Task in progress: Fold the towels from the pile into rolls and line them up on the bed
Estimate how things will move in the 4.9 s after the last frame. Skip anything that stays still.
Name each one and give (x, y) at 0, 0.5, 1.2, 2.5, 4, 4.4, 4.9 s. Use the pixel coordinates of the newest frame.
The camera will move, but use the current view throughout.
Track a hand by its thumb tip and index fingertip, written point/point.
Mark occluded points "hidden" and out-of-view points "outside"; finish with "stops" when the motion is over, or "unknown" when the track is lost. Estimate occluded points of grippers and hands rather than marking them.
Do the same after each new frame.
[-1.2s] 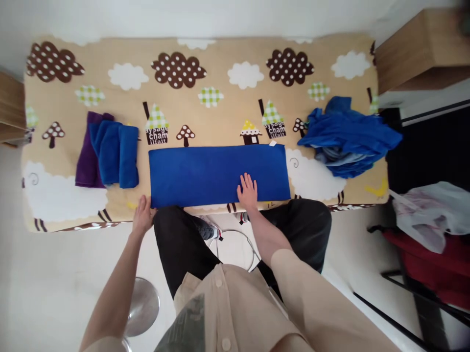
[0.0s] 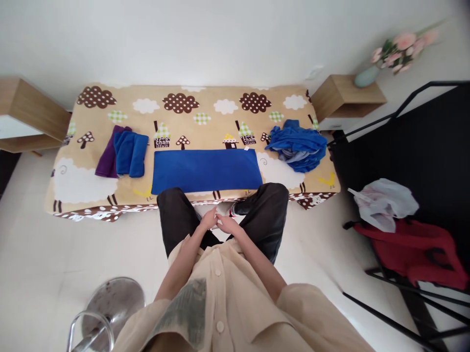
blue towel: (206, 170) (206, 170) (206, 170) (210, 153) (215, 121) (217, 149) (214, 165)
left hand: (218, 217)/(218, 207) (219, 199)/(211, 195) (213, 191)/(214, 187) (195, 175)/(195, 178) (149, 66)/(132, 59) (160, 121)/(157, 115) (182, 136)/(177, 134)
right hand: (218, 223)/(216, 213) (214, 218)/(213, 205) (213, 154)/(214, 152) (219, 116)/(221, 116) (287, 90)/(300, 99) (279, 138)/(290, 138) (247, 139)/(258, 138)

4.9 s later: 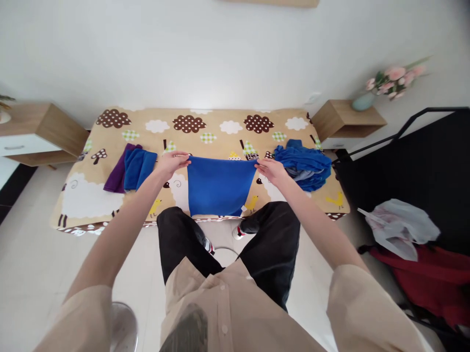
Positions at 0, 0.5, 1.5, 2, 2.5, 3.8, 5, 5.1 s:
blue towel: (220, 185) (215, 145) (217, 177) (217, 188) (217, 187) (217, 185) (217, 181) (217, 181)
left hand: (191, 157)/(187, 155) (188, 156)/(186, 151) (198, 201)/(194, 198) (198, 217)/(192, 211) (197, 182)/(194, 181) (197, 166)/(194, 163) (214, 179)/(212, 172) (218, 187)/(217, 179)
right hand: (254, 161)/(264, 160) (250, 150)/(254, 157) (240, 197)/(242, 195) (241, 208)/(245, 202) (234, 178)/(238, 175) (230, 160)/(234, 160) (223, 175)/(225, 170) (218, 183)/(218, 178)

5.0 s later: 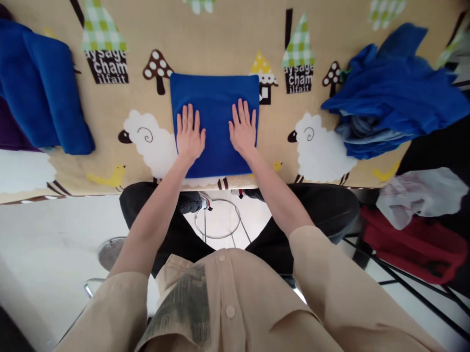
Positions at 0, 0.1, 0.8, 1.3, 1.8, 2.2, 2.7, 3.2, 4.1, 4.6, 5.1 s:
blue towel: (216, 123) (216, 123) (216, 123) (216, 123) (211, 126) (212, 136) (212, 138) (213, 131) (214, 142) stops
left hand: (210, 131)/(205, 112) (217, 147)/(216, 129) (176, 183)/(177, 175) (184, 189)/(182, 176) (182, 181)/(182, 174) (178, 189)/(180, 182) (179, 193)/(180, 184) (179, 176)/(178, 170) (178, 178)/(178, 176) (179, 175)/(179, 174) (179, 182)/(177, 175)
right hand: (228, 121)/(231, 107) (218, 139)/(217, 124) (263, 168)/(259, 160) (248, 176)/(247, 172) (250, 170)/(251, 172) (252, 183)/(250, 179) (249, 187)/(248, 180) (252, 173)/(252, 170) stops

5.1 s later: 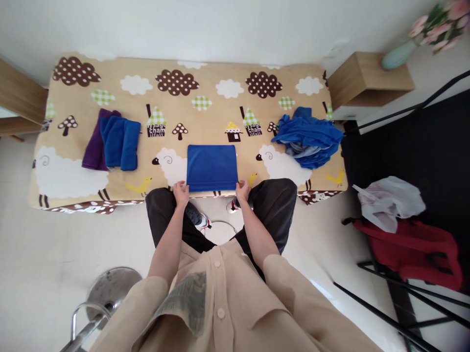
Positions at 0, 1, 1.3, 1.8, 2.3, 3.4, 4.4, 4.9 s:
left hand: (187, 186)/(186, 182) (192, 189)/(198, 180) (191, 193)/(198, 184) (187, 191)/(191, 184) (189, 183)/(188, 181) (199, 190)/(202, 184) (192, 189)/(200, 182) (192, 179)/(189, 175)

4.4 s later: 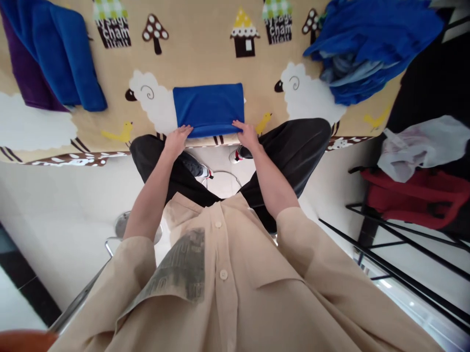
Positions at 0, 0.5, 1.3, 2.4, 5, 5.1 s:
blue towel: (209, 110) (209, 107) (208, 110) (208, 110) (93, 70) (65, 68)
left hand: (185, 138)/(193, 128) (182, 123)/(178, 118) (179, 125)/(177, 115) (180, 133)/(187, 122) unknown
right hand: (238, 132)/(230, 124) (236, 116)/(239, 115) (241, 113)/(241, 109) (237, 122)/(228, 116) (143, 109)/(139, 102) (133, 110)/(129, 103)

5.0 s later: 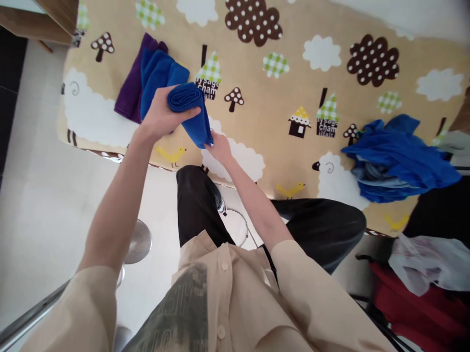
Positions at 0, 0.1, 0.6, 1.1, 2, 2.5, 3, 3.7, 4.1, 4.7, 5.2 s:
blue towel: (193, 112) (185, 113) (185, 123) (184, 122) (187, 95) (185, 107) stops
blue towel: (402, 156) (402, 156) (402, 156) (402, 156) (402, 156) (402, 152) (428, 155) (268, 185) (255, 188) (248, 226) (151, 202)
right hand: (207, 144)/(206, 138) (199, 142)/(197, 136) (196, 145)/(194, 141) (192, 148)/(197, 131) (332, 180)/(338, 167) (403, 161)/(424, 162) outside (267, 229)/(266, 220) (252, 224)/(250, 223) (265, 220)/(261, 212) (262, 213)/(258, 208)

